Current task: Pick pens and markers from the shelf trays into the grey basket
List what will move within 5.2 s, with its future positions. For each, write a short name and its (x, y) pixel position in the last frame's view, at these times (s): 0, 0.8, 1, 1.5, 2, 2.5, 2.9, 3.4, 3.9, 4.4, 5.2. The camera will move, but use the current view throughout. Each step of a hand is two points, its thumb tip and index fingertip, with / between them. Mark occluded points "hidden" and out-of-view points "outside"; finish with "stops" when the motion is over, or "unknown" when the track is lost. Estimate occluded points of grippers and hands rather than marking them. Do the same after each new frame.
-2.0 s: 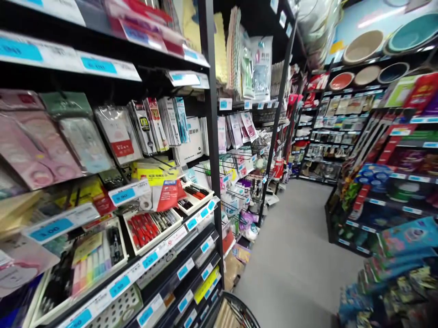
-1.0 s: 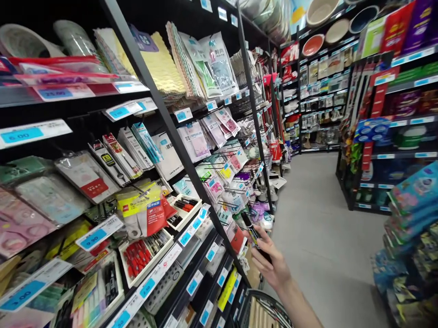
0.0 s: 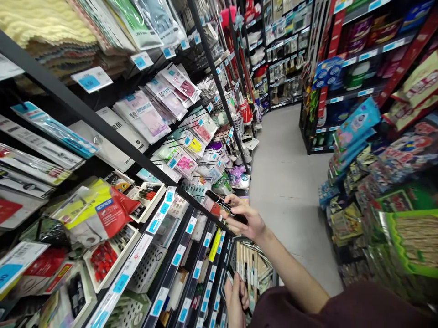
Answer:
thick black marker with yellow label: (227, 207) (230, 211) (230, 221) (234, 210) (235, 212) (230, 214) (228, 213) (228, 214) (220, 211) (219, 203) (218, 205)
right hand: (232, 211)/(226, 203) (234, 214)/(224, 226) (232, 216)/(223, 224) (230, 215)/(219, 212) (228, 222)/(225, 213) (222, 221)/(222, 212) (219, 217)/(221, 210) (219, 219)/(220, 212) (213, 218)/(209, 209) (216, 212)/(215, 195) (212, 215)/(218, 201)

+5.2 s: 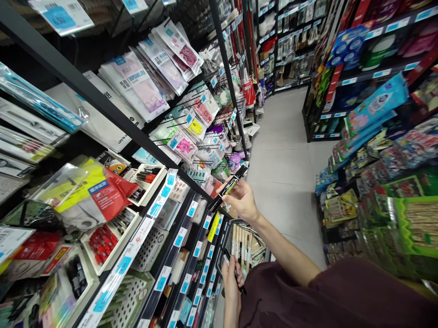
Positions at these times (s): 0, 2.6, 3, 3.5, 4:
thick black marker with yellow label: (228, 188) (197, 251) (200, 262) (185, 238) (134, 193)
slim black marker with silver label: (229, 261) (206, 275) (203, 285) (201, 295) (196, 301)
left hand: (233, 255)/(236, 262) (207, 273)/(220, 273) (194, 273)/(210, 287) (190, 281)/(205, 277) (195, 291)/(209, 287)
right hand: (222, 198)/(227, 183) (201, 261)/(201, 242) (202, 257)/(207, 236) (195, 235)/(191, 230) (145, 193)/(138, 194)

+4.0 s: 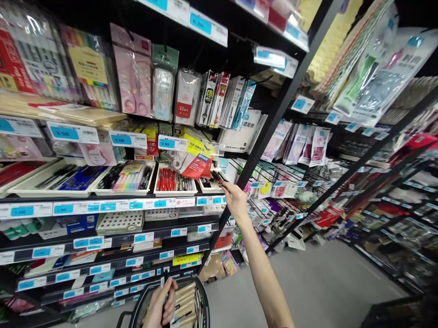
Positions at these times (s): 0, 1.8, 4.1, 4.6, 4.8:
right hand: (225, 188)/(220, 183) (216, 181)/(213, 181) (212, 176)/(210, 169) (220, 166)/(220, 163) (219, 174)/(218, 173)

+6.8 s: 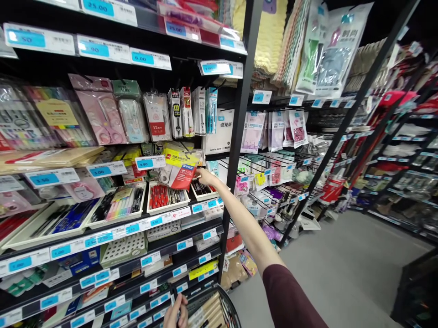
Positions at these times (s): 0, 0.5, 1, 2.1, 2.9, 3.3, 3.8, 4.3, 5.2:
slim black marker with silver label: (174, 298) (171, 299) (169, 300) (167, 301) (167, 298) (169, 297) (174, 300) (181, 298) (188, 301)
slim black marker with silver label: hidden hidden hidden hidden hidden hidden hidden (226, 260) (203, 303)
right hand: (201, 181)/(190, 176) (197, 188)/(192, 179) (201, 194)/(194, 184) (200, 162)/(197, 163) (203, 182)/(196, 180) (206, 186)/(196, 184) (204, 183)/(200, 180) (221, 258)/(218, 259) (207, 308)/(207, 306)

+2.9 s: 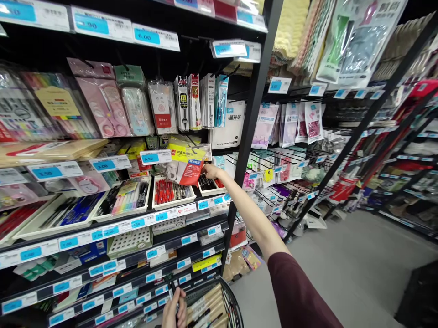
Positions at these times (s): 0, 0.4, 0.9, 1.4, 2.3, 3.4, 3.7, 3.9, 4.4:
slim black marker with silver label: (171, 292) (174, 291) (178, 294) (186, 293) (193, 298) (192, 292) (201, 289) (201, 288) (194, 291)
slim black marker with silver label: hidden hidden hidden (232, 259) (208, 300) (224, 266) (229, 260) (242, 257) (234, 239)
left hand: (177, 285)/(183, 295) (181, 285)/(185, 295) (183, 284)/(188, 296) (191, 282)/(197, 293) (197, 280)/(203, 283) (191, 277)/(198, 272) (201, 282)/(199, 267) (202, 285)/(199, 268) (196, 290)/(199, 283)
right hand: (208, 178)/(201, 175) (212, 182)/(201, 179) (210, 179)/(205, 176) (227, 257)/(223, 258) (212, 305)/(211, 303) (239, 283)/(235, 275) (244, 275)/(239, 267) (249, 266)/(246, 257) (249, 254)/(247, 246)

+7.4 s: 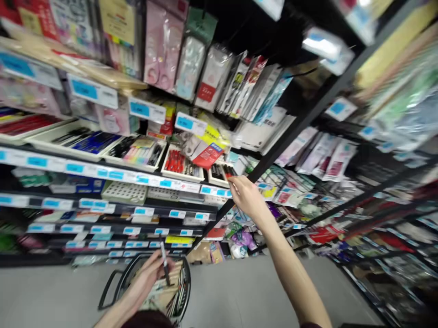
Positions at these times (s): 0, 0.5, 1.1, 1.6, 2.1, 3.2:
slim black marker with silver label: (165, 262) (166, 259) (194, 232) (242, 180) (237, 179) hidden
left hand: (165, 256)/(167, 255) (171, 258)/(165, 257) (176, 267)/(177, 273) (182, 275)/(182, 287) (178, 274)/(179, 285) (147, 271)/(150, 266)
right hand: (230, 185)/(225, 183) (193, 275)/(189, 273) (217, 238)/(204, 235) (244, 182)/(242, 181) (237, 179)/(236, 178) outside

